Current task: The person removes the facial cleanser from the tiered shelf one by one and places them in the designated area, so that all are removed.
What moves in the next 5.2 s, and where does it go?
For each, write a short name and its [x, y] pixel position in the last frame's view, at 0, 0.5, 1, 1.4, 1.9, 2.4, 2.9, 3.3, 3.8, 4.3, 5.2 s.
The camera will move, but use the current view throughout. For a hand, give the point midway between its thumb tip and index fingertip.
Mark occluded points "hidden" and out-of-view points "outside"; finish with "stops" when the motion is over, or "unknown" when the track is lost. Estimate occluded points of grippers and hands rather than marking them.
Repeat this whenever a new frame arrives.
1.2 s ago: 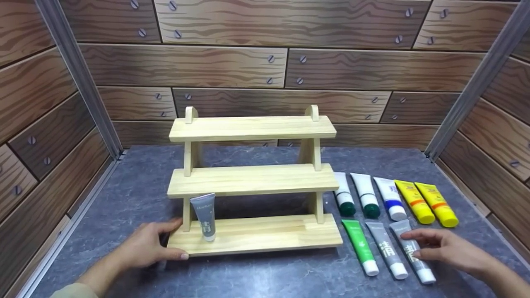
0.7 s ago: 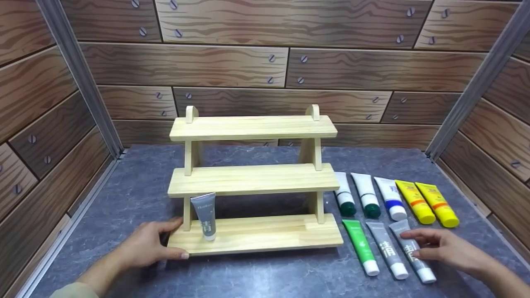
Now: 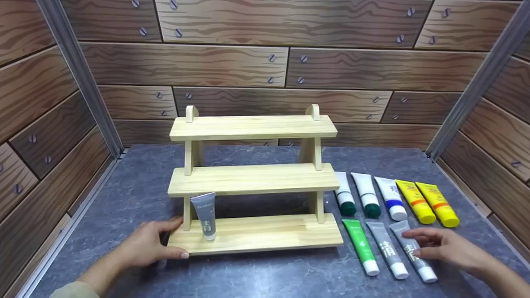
gray cleanser tube with white cap: [206, 217] [206, 217] [206, 217] [206, 217] [206, 217] [206, 217] [206, 217] [206, 217] [206, 216] [207, 216] [256, 212]
right hand: [412, 243] [415, 242] [412, 233] [383, 226] [318, 220] [265, 214] [235, 218] [223, 224] [213, 231] [211, 229] [262, 213]

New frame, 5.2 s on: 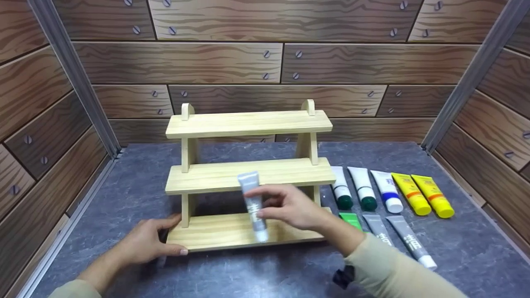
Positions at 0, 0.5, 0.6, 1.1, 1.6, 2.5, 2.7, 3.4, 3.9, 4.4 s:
gray cleanser tube with white cap: [254, 208] [301, 194] [309, 193] [349, 187] [387, 189] [421, 212] [427, 218] [431, 235] [431, 241] [433, 242]
right hand: [260, 208] [304, 196] [312, 194] [350, 187] [387, 188] [418, 206] [423, 212] [427, 229] stops

